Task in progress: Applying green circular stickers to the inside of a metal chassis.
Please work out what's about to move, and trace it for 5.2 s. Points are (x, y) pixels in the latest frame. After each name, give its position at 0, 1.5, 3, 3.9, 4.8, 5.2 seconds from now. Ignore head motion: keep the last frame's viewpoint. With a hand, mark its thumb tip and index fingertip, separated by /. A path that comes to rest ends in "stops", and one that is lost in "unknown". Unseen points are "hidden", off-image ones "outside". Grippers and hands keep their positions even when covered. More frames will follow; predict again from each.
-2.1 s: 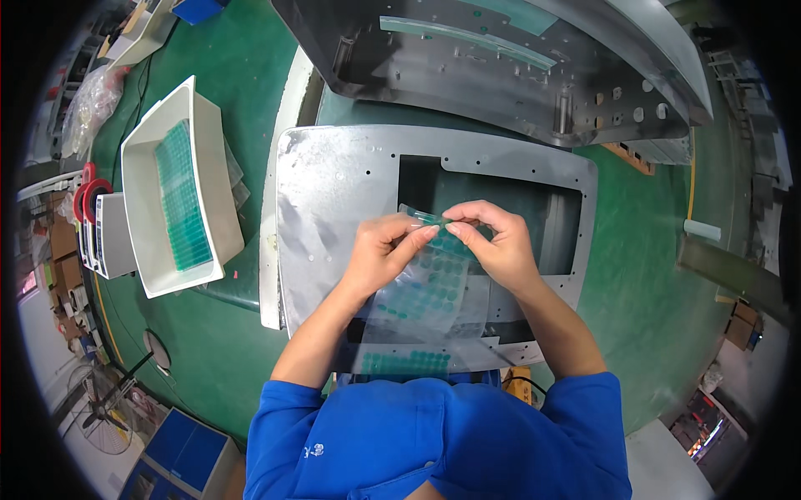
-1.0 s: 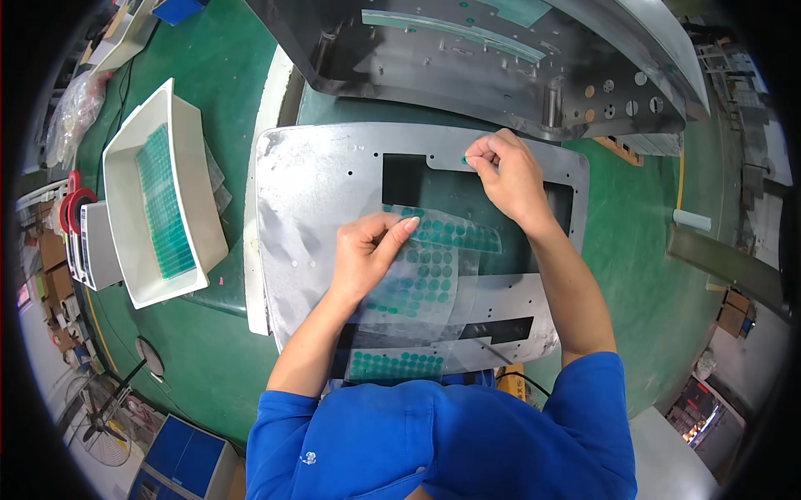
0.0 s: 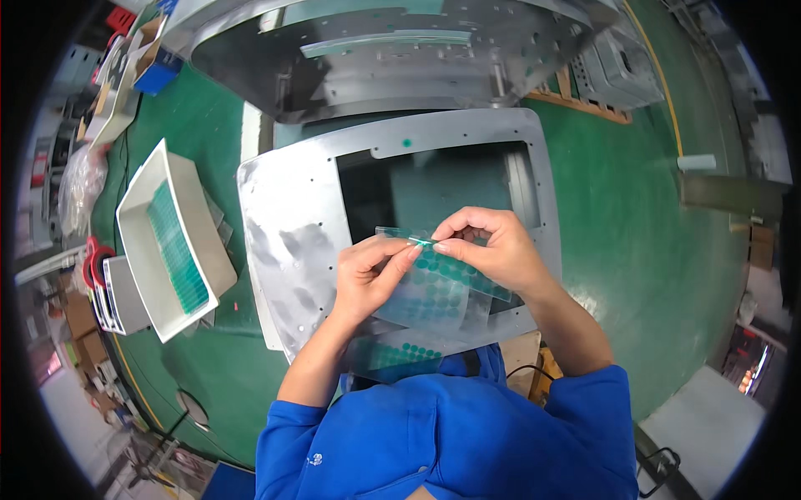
clear sheets of green dot stickers: (428, 290) (456, 271) (369, 418) (383, 374) (374, 382) (360, 401)
green circular sticker: (432, 242) (538, 184) (531, 202) stops
green circular sticker: hidden hidden (358, 388) (435, 253) (435, 251) (428, 265)
left hand: (414, 253)/(414, 247) (437, 216)/(434, 216) (359, 390)/(357, 386) (358, 345)/(359, 341) (350, 355)/(351, 351) (340, 375)/(338, 372)
right hand: (441, 245)/(440, 238) (537, 190)/(538, 188) (371, 385)/(367, 379) (445, 248)/(445, 246) (440, 246)/(456, 236) (369, 379)/(371, 367)

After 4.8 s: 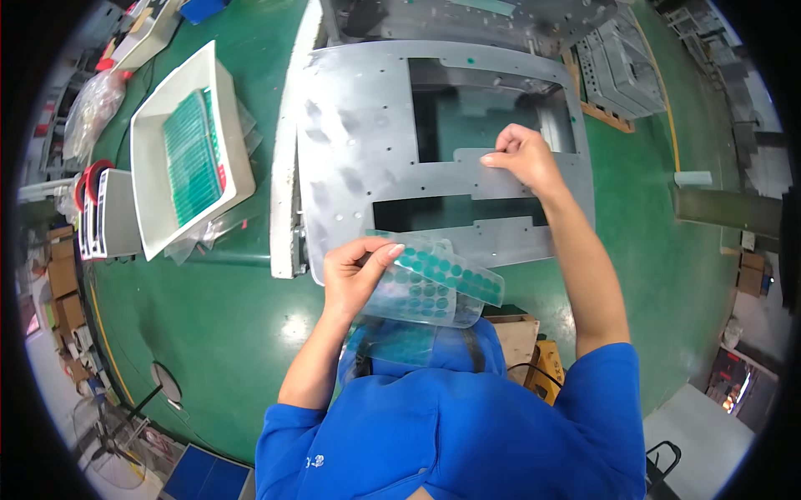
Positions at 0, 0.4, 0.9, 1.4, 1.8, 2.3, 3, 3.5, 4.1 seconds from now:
clear sheets of green dot stickers: (419, 287) (399, 314) (411, 304) (419, 295) (429, 270) (432, 271) (422, 271) (388, 296) (374, 258)
green circular sticker: hidden hidden hidden (423, 255) (485, 191) (473, 189) stops
left hand: (396, 249)/(396, 247) (380, 274)/(377, 273) (389, 278)/(383, 281) (401, 266)/(392, 264) (402, 244)/(393, 249) (402, 244)/(396, 247) (391, 245)/(385, 250) (359, 268)/(350, 268) (344, 228)/(337, 230)
right hand: (487, 161)/(502, 154) (417, 279)/(417, 267) (423, 278)/(419, 273) (435, 260)/(434, 253) (491, 192)/(489, 191) (484, 187)/(484, 186) (481, 186)/(489, 179) (399, 263)/(398, 256) (386, 205)/(390, 201)

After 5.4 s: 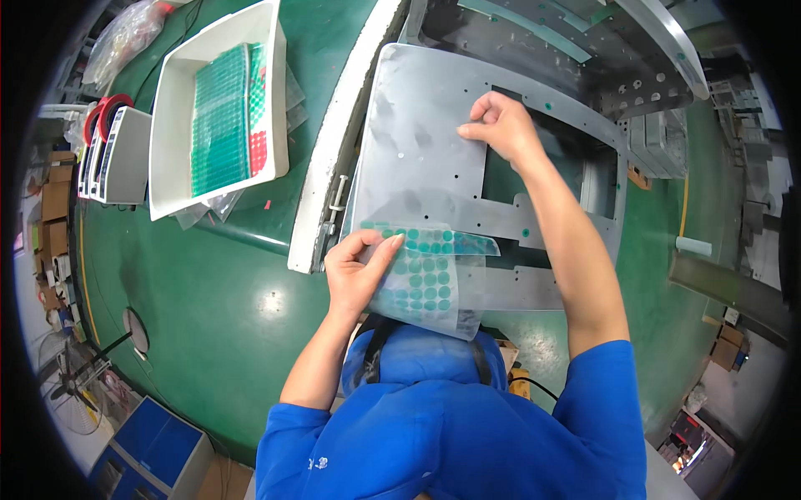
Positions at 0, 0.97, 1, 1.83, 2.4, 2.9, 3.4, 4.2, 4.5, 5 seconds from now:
clear sheets of green dot stickers: (425, 275) (471, 348) (470, 347) (462, 345) (462, 344) (459, 341) (459, 341) (374, 307) (401, 286) (426, 7)
gray metal chassis: (491, 185) (491, 185) (491, 185) (491, 185) (491, 185) (491, 185) (491, 185) (504, 190) (514, 206) (537, 70)
green circular sticker: hidden (547, 297) (554, 288) (548, 274) (547, 273) (549, 275) (547, 272) (557, 279) hidden hidden
left hand: (396, 242)/(388, 244) (466, 309)/(460, 312) (465, 308)/(459, 311) (452, 305)/(447, 309) (451, 304)/(446, 304) (446, 301)/(441, 301) (445, 300)/(440, 300) (342, 308)/(337, 306) (325, 269)/(326, 266) outside
right hand: (465, 128)/(471, 123) (540, 296)/(541, 295) (548, 290)/(549, 289) (550, 276)/(550, 273) (549, 274)/(549, 274) (549, 275)/(550, 273) (547, 274)/(553, 268) (471, 263)/(481, 259) (529, 216)/(537, 219) (610, 183)/(600, 171)

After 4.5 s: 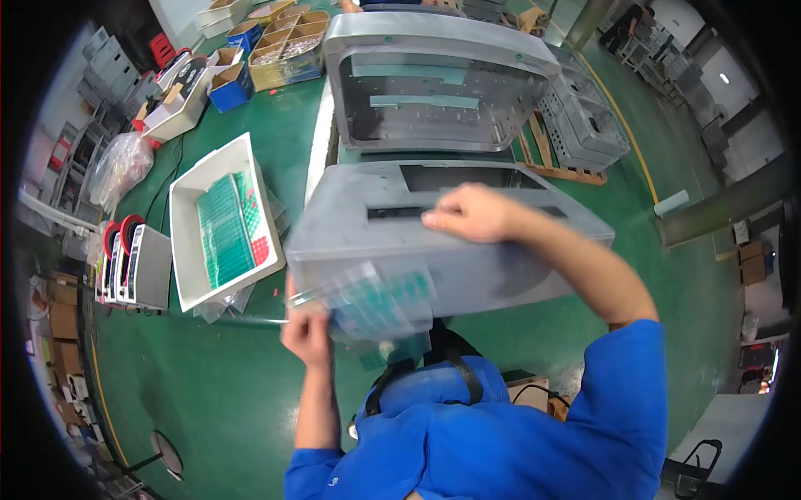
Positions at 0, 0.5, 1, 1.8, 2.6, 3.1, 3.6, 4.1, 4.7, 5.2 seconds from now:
clear sheets of green dot stickers: (376, 304) (338, 123) (301, 120) hidden (245, 202) (447, 260) (452, 262) (443, 268) stops
gray metal chassis: (444, 231) (440, 127) (445, 104) (439, 94) (441, 135) stops
gray metal chassis: hidden hidden outside outside (482, 257) (434, 256) stops
green circular sticker: hidden hidden hidden hidden hidden hidden (441, 230) (431, 238) (434, 206) (430, 206)
left hand: (320, 301)/(321, 302) (289, 95)/(292, 95) (294, 43)/(299, 31) (381, 51)/(379, 36) (148, 205)/(157, 208) (433, 226)/(425, 226) (437, 236)/(436, 238) (428, 243)/(427, 244) (429, 248)/(429, 256) (432, 248)/(431, 254)
right hand: (434, 220)/(451, 225) (535, 187)/(527, 184) (511, 140)/(503, 139) outside (444, 346)/(457, 322) (511, 244)/(514, 232) (448, 231)/(446, 227) (439, 240)/(438, 235) (437, 205)/(438, 204) (434, 203)/(436, 203)

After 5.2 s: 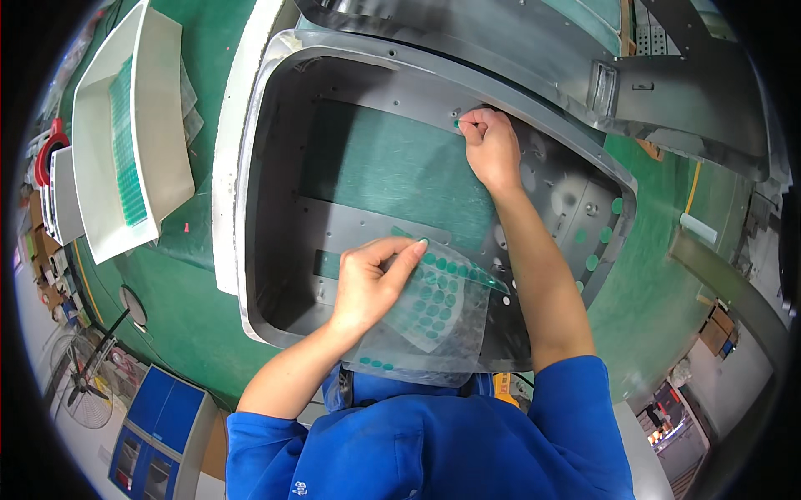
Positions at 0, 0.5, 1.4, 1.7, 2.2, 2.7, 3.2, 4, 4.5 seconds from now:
clear sheets of green dot stickers: (425, 304) (426, 303) (441, 339) (439, 347) (432, 343) (432, 335) (420, 333) (426, 331) (423, 326)
green circular sticker: hidden hidden hidden (441, 285) (437, 277) (436, 270) (517, 199) (507, 196) (506, 194)
left hand: (422, 248)/(417, 250) (419, 245)/(415, 248) (427, 302)/(428, 295) (430, 303)/(431, 298) (432, 294)/(433, 291) (434, 285)/(434, 280) (402, 274)/(396, 275) (408, 273)/(403, 274) (396, 270)/(394, 268)
right hand: (464, 126)/(467, 125) (462, 126)/(466, 124) (456, 305)/(452, 289) (456, 308)/(458, 296) (451, 297)/(456, 291) (456, 286)/(459, 283) (522, 204)/(523, 203) (517, 204)/(518, 203) (519, 198)/(529, 193)

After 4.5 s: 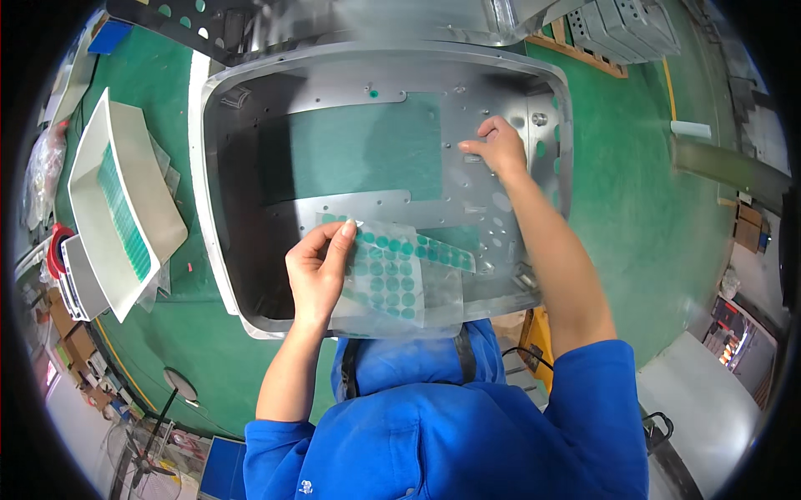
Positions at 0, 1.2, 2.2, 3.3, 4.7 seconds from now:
clear sheets of green dot stickers: (394, 275) (387, 385) (410, 362) (400, 364) (427, 376)
green circular sticker: hidden (366, 364) (381, 196) stops
left hand: (347, 226)/(350, 229) (359, 362)/(352, 360) (388, 347)/(381, 344) (375, 350)/(366, 345) (406, 367)/(400, 363)
right hand: (470, 142)/(478, 134) (387, 349)/(384, 346) (390, 188)/(390, 186) (382, 209)/(383, 192) (403, 207)/(404, 205)

